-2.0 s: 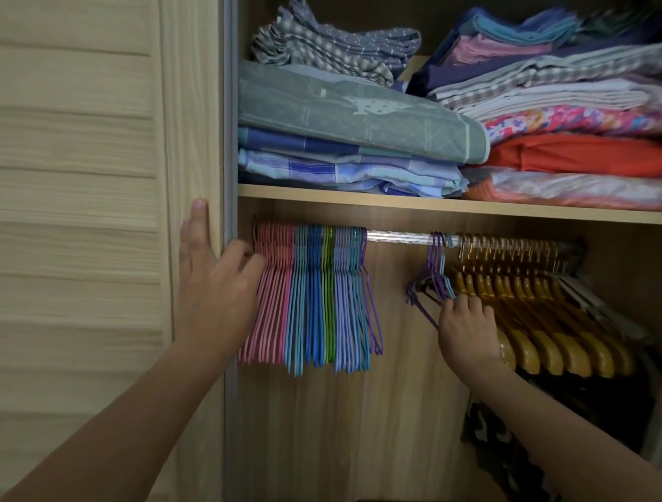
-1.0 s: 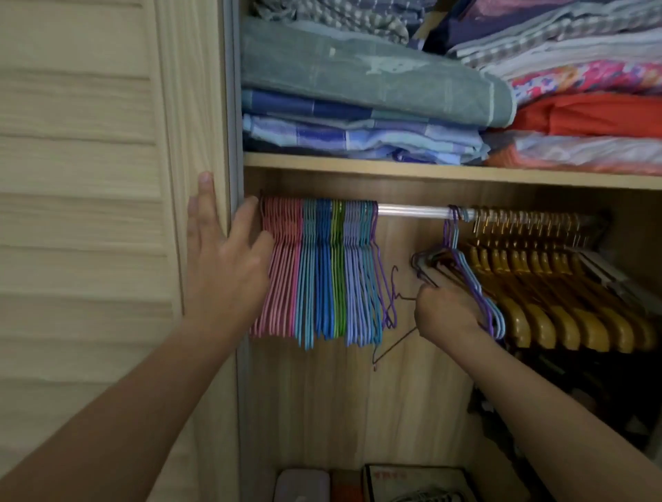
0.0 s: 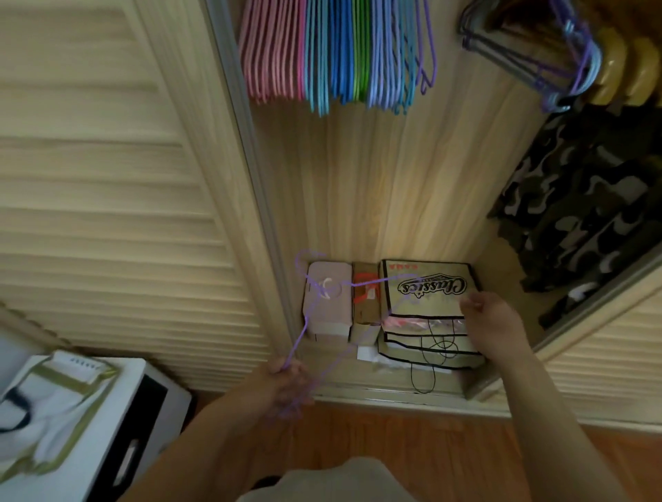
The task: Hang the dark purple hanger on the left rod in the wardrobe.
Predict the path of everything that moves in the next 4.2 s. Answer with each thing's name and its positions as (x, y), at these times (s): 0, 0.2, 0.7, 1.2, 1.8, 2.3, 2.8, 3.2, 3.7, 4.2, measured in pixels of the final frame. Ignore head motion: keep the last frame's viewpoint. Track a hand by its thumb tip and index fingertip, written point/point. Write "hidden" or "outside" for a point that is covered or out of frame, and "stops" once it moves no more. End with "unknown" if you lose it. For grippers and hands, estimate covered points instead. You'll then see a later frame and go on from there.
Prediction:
dark purple wire hanger: (331, 323) (320, 329) (337, 321) (342, 322) (405, 279) (477, 58) (454, 12) (427, 33) stops
dark purple wire hanger: hidden hidden hidden hidden hidden (564, 13) (564, 13) (564, 13) outside outside
left hand: (302, 369)/(310, 374) (328, 348)/(341, 348) (363, 325)/(377, 334) (373, 320)/(386, 332) (378, 279)/(387, 282) outside outside outside outside outside
right hand: (460, 298)/(460, 304) (402, 315)/(397, 325) (366, 322)/(354, 343) (375, 324)/(362, 336) (432, 291)/(422, 309) (535, 64)/(497, 92) (489, 9)/(475, 28) (440, 17)/(443, 15) (560, 38)/(575, 27) (566, 40)/(577, 19)

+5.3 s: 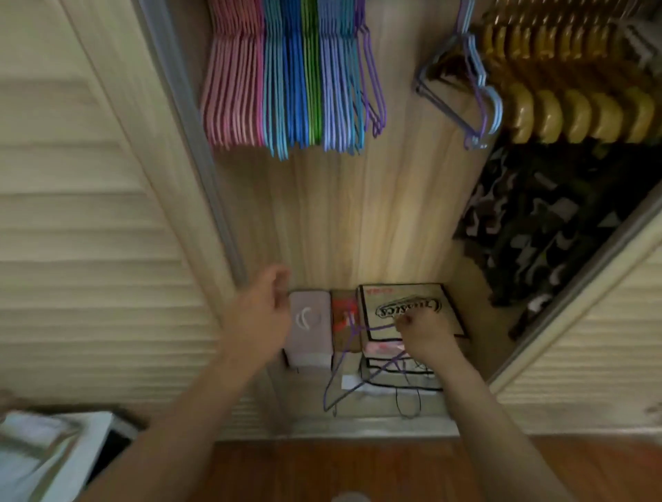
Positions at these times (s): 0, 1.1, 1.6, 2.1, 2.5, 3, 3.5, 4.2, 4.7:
dark purple wire hanger: (367, 357) (335, 380) (337, 356) (403, 242) (435, 56) (378, 73) (381, 88) stops
dark purple wire hanger: (474, 83) (474, 83) (474, 83) (474, 83) (474, 83) (474, 83) (474, 83) (462, 80) (434, 61)
left hand: (275, 284)/(284, 264) (329, 369)/(333, 386) (357, 356)/(364, 368) (291, 187)/(299, 177) outside outside outside outside outside
right hand: (402, 319)/(409, 338) (383, 374)/(363, 388) (368, 386)/(359, 390) (445, 253)/(423, 265) (472, 66)/(448, 85) (392, 67)/(380, 80) (414, 123)/(419, 110) (477, 122)/(483, 100) (475, 42)/(469, 42)

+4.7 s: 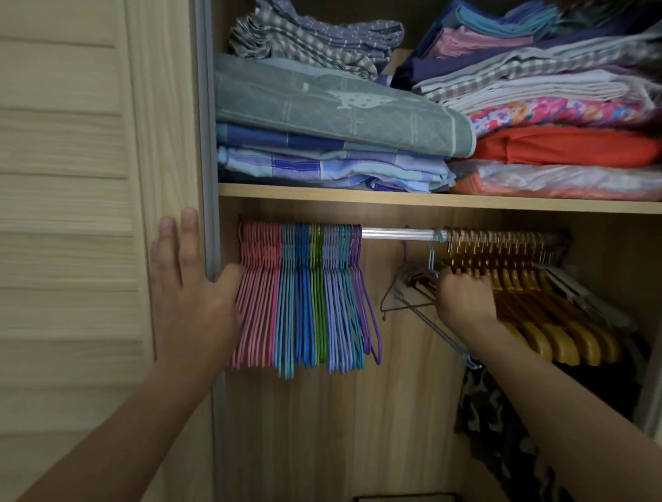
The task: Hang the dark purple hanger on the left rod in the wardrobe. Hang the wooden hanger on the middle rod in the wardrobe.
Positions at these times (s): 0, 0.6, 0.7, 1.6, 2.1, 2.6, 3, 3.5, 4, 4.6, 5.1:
dark purple wire hanger: (412, 290) outside outside outside outside outside (439, 318) (383, 303) (381, 302) (370, 307) (381, 313)
left hand: (217, 282)/(224, 285) (258, 473)/(277, 430) outside outside outside outside (250, 279)/(241, 269) (238, 278)/(224, 272) (240, 281)/(226, 281) (240, 284)/(229, 285) (258, 305)/(246, 301)
right hand: (444, 295)/(439, 294) outside outside outside outside outside (478, 348)/(460, 371) (406, 327)/(397, 330) (414, 336)/(404, 351) (384, 322)/(384, 318) (433, 340)/(436, 347)

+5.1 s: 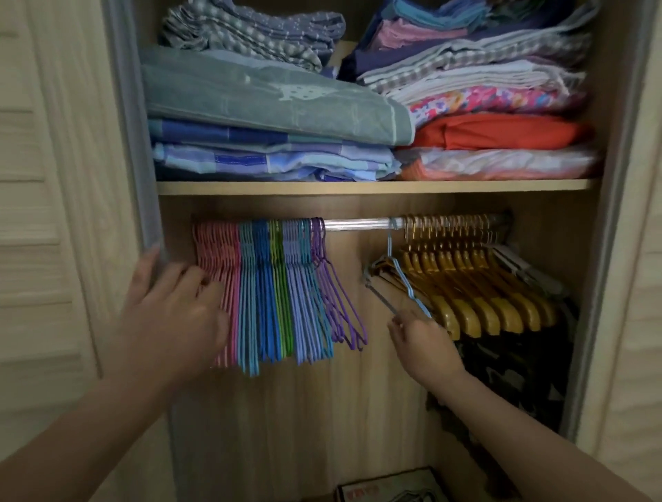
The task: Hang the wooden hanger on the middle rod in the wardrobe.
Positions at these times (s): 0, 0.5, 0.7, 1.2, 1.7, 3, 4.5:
light blue wire hanger: (399, 290) (399, 290) (399, 290) (403, 289) (385, 289) outside (380, 451)
left hand: (209, 304)/(197, 301) (283, 237)/(279, 175) (289, 230)/(278, 179) (281, 225)/(276, 178) (281, 229)/(277, 177) outside (373, 465)/(382, 473)
right hand: (390, 322)/(394, 328) (429, 327)/(438, 315) (445, 323)/(439, 316) (445, 318)/(440, 311) (406, 272)/(400, 264) outside (409, 480)/outside

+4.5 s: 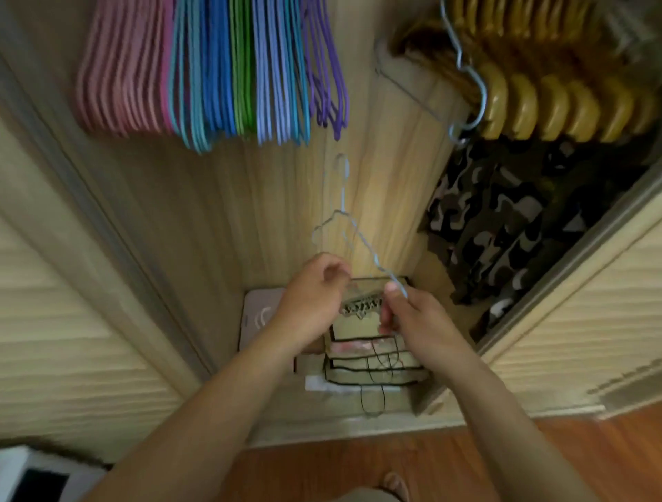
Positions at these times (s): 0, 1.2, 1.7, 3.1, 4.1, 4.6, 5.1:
light blue wire hanger: (360, 254) (347, 55) (337, 75) stops
light blue wire hanger: (445, 78) (445, 78) (437, 64) (361, 288) (283, 336) (374, 256) outside
left hand: (348, 264)/(357, 272) outside outside (278, 269)/(291, 262) (292, 322)/(299, 330) (335, 256)/(351, 255) outside
right hand: (386, 281)/(383, 318) (342, 73)/(331, 63) (450, 98)/(472, 89) (398, 240)/(390, 264) (312, 399)/(307, 381) (409, 277)/(386, 293) (450, 37)/(409, 70)

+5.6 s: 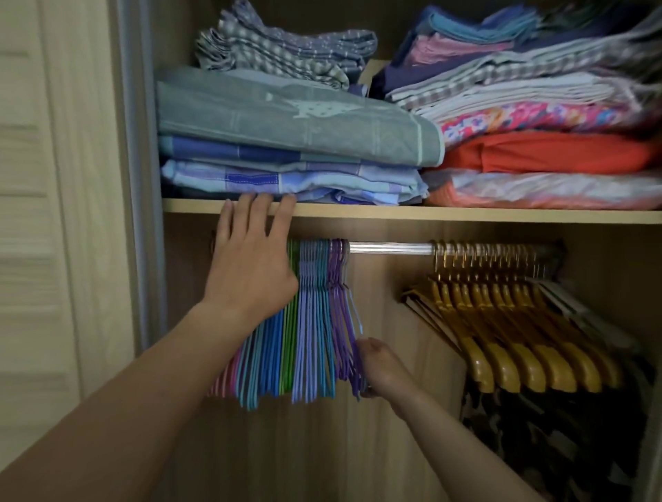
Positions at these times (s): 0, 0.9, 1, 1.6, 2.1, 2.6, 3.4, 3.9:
light blue wire hanger: (357, 331) (364, 343) stops
wooden hanger: (455, 331) (451, 323) (452, 323) (431, 318) (374, 318) (375, 325) stops
wooden hanger: (476, 331) (476, 331) (476, 331) (476, 331) (476, 331) (462, 324) (429, 307) outside
left hand: (280, 268)/(284, 194) (327, 261)/(324, 201) (331, 262)/(324, 200) (334, 264)/(324, 199) (327, 268)/(329, 197) (333, 266)/(326, 198) (336, 271)/(327, 195) outside
right hand: (361, 337)/(348, 359) (463, 401)/(465, 345) (471, 395)/(470, 340) (438, 348)/(441, 311) (380, 349)/(383, 316) (477, 422)/(463, 352) (451, 309)/(441, 300) outside

